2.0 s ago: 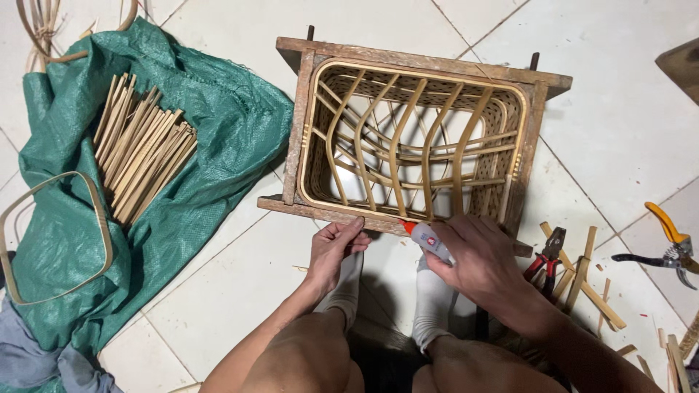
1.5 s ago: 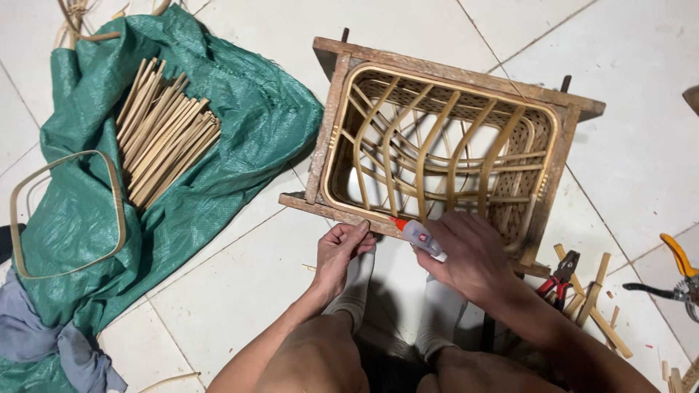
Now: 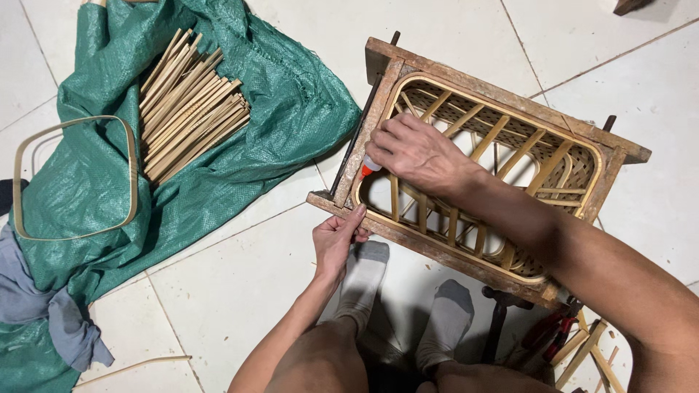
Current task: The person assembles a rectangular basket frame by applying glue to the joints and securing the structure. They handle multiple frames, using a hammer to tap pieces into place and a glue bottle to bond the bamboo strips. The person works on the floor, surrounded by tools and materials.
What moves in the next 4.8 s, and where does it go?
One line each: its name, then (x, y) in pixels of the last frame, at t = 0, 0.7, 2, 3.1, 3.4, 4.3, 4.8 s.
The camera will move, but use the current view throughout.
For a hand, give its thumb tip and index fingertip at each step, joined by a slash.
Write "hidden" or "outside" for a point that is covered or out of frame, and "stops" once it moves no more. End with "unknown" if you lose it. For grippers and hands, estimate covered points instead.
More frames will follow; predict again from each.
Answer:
wooden frame with densely braced bamboo basket: (481, 177) (472, 180) (441, 183) (463, 174) (464, 173) (466, 175) (484, 161)
small glue bottle with red nozzle: (372, 163) (388, 127) (616, 241) (650, 253) stops
dark ball-peen hammer: (499, 317) (499, 317) (499, 317) (501, 340) (491, 333) (449, 65) (412, 162)
left hand: (360, 210)/(356, 227) (357, 214)/(356, 229) (366, 194)/(344, 176) (383, 200)/(366, 165) (377, 204)/(366, 175) (374, 219)/(365, 189) (363, 262)/(362, 211)
right hand: (394, 154)/(373, 140) (412, 111)/(391, 103) (601, 234)/(621, 238) (479, 342)/(494, 331) (481, 360)/(485, 352) (458, 101)/(451, 103) (439, 195)/(431, 165)

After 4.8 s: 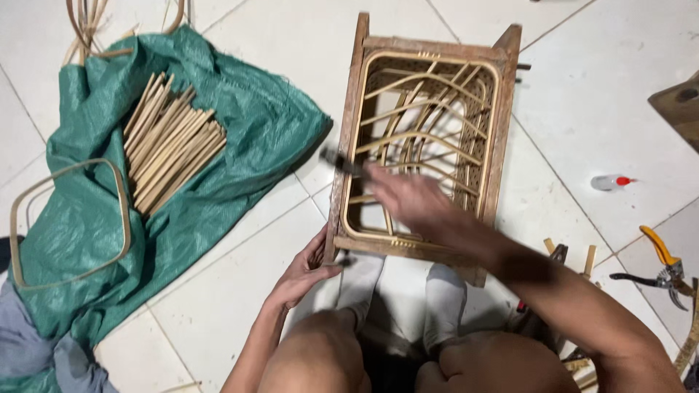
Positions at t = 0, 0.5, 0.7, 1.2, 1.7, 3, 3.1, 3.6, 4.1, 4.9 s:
wooden frame with densely braced bamboo basket: (421, 151) (424, 166) (422, 168) (428, 185) (417, 182) (421, 181) (420, 181) (418, 185) (409, 181) (402, 196)
dark ball-peen hammer: (349, 166) (534, 268) (569, 307) (508, 269) stops
red and black handled pliers: (552, 267) (552, 267) (552, 267) (552, 267) (576, 293) (386, 115) (384, 108) (387, 107) (409, 81) (525, 211)
left hand: (339, 269)/(330, 224) (384, 284)/(375, 246) (393, 282)/(379, 255) (368, 249)/(360, 231) (358, 117)/(351, 108) (362, 111)/(359, 107) (361, 112)/(358, 108) (359, 111)/(354, 105) (355, 109)/(348, 103) (330, 215)/(321, 201)
right hand: (381, 188)/(371, 166) (524, 301)/(536, 287) (552, 326)/(573, 310) (529, 306)/(569, 295) (560, 294)/(557, 294) (396, 133)/(402, 137) (391, 128)/(401, 135) (393, 126)/(399, 141) (400, 97)/(414, 123) (521, 246)/(511, 234)

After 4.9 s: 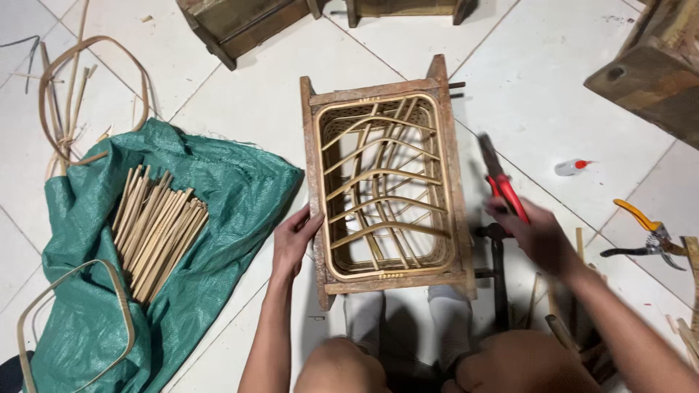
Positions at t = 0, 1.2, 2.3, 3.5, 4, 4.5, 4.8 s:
small glue bottle with red nozzle: (571, 167) (585, 156) (327, 81) (357, 84) (458, 79) (582, 201) (597, 196)
red and black handled pliers: (500, 182) (543, 238) stops
left hand: (318, 216)/(310, 205) (313, 254)/(306, 243) (319, 258)/(314, 244) (319, 257)/(314, 245) (318, 261)/(310, 248) (357, 285)/(312, 244) (355, 282)/(311, 253)
right hand: (499, 216)/(490, 206) (571, 148)/(587, 145) (336, 64)/(319, 64) (364, 80)/(360, 67) (438, 92)/(450, 75) (561, 201)/(592, 198) (459, 282)/(481, 249)

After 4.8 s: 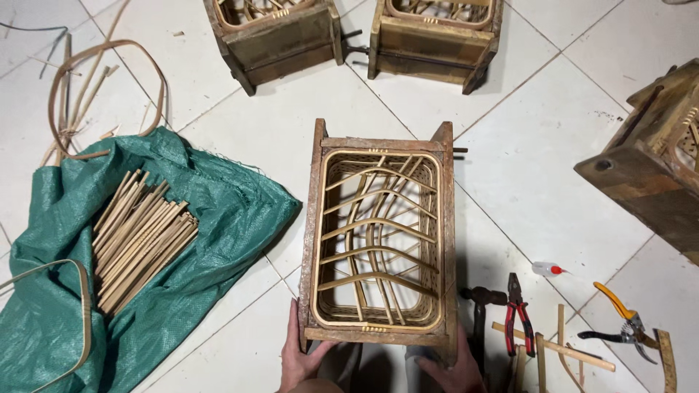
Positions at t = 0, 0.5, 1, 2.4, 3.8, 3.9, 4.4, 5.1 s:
wooden frame with densely braced bamboo basket: (378, 240) (413, 229) (423, 220) (268, 204) (331, 125) (336, 114) (339, 46) (327, 48)
wooden frame with sparsely braced woven basket: (655, 158) (655, 158) (655, 158) (655, 158) (655, 158) (655, 158) (655, 158) outside
green woven sack with bamboo strips: (137, 262) (112, 307) (118, 278) (237, 177) stops
left hand: (336, 339)/(292, 301) (284, 292)/(254, 255) (190, 284)/(192, 249) (303, 285)/(260, 270) (333, 199)/(298, 169) (343, 182)/(308, 152) (365, 117)/(329, 93) (377, 113)/(357, 103)
right hand: (439, 347)/(462, 315) (479, 325)/(484, 286) (485, 309)/(493, 274) (391, 210)/(382, 171) (429, 149)/(428, 125) (437, 131)/(432, 106) (468, 146)/(477, 110) outside

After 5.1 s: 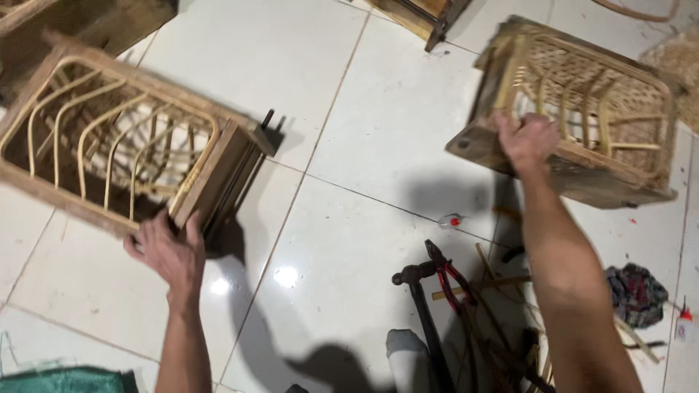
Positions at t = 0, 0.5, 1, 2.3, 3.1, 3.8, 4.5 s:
wooden frame with densely braced bamboo basket: (122, 142) (126, 183) (87, 166) stops
wooden frame with sparsely braced woven basket: (579, 115) (476, 154) (392, 226) (363, 382) (342, 335) (335, 317) (326, 299)
dark ball-peen hammer: (418, 295) (418, 295) (418, 295) (437, 294) (438, 319) (400, 217) (347, 162)
left hand: (195, 215)/(167, 216) (201, 245)/(174, 247) (274, 253)/(243, 210) outside/(352, 383) (282, 376)/(261, 348) (269, 346)/(261, 328) (264, 308)/(252, 292)
right hand: (497, 119)/(520, 133) (402, 189)/(419, 204) (364, 296)/(382, 300) (451, 342)/(455, 334) (464, 379)/(455, 362) (419, 255)/(409, 245) (360, 189)/(357, 191)

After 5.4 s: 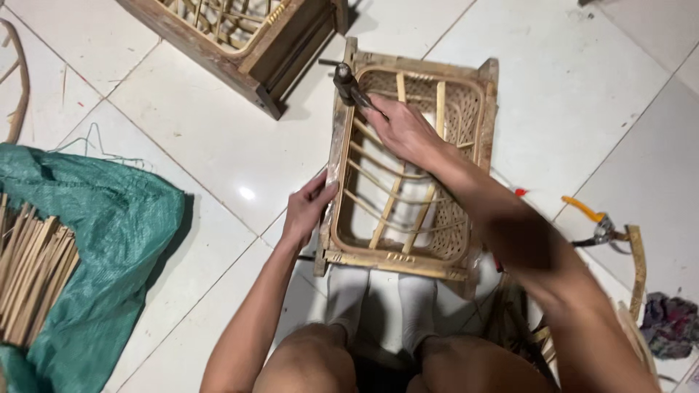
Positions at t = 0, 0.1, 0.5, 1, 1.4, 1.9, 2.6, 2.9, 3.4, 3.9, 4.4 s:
wooden frame with sparsely braced woven basket: (406, 169) (412, 152) (410, 173) (411, 176) (422, 179) (416, 168) (406, 168) (406, 172) (407, 164) (409, 163) (409, 183)
dark ball-peen hammer: (353, 91) (348, 105) (340, 195) (402, 287) (414, 287) (498, 260) (513, 158) (523, 122) (513, 170) (524, 85) (486, 75)
left hand: (336, 186)/(328, 169) (336, 212)/(324, 190) (354, 275)/(319, 223) (350, 286)/(314, 242) (378, 282)/(373, 241) (365, 275)/(391, 258) (343, 181)/(337, 166) (346, 174)/(338, 160) (347, 173)/(338, 157) (347, 166)/(336, 149) (344, 187)/(333, 173)
right hand: (369, 108)/(359, 105) (375, 132)/(366, 116) (365, 217)/(358, 192) (427, 309)/(415, 276) (438, 314)/(434, 287) (509, 295)/(511, 267) (525, 191)/(520, 169) (532, 152)/(526, 131) (528, 198)/(519, 175) (532, 121)/(526, 104) (497, 93)/(483, 89)

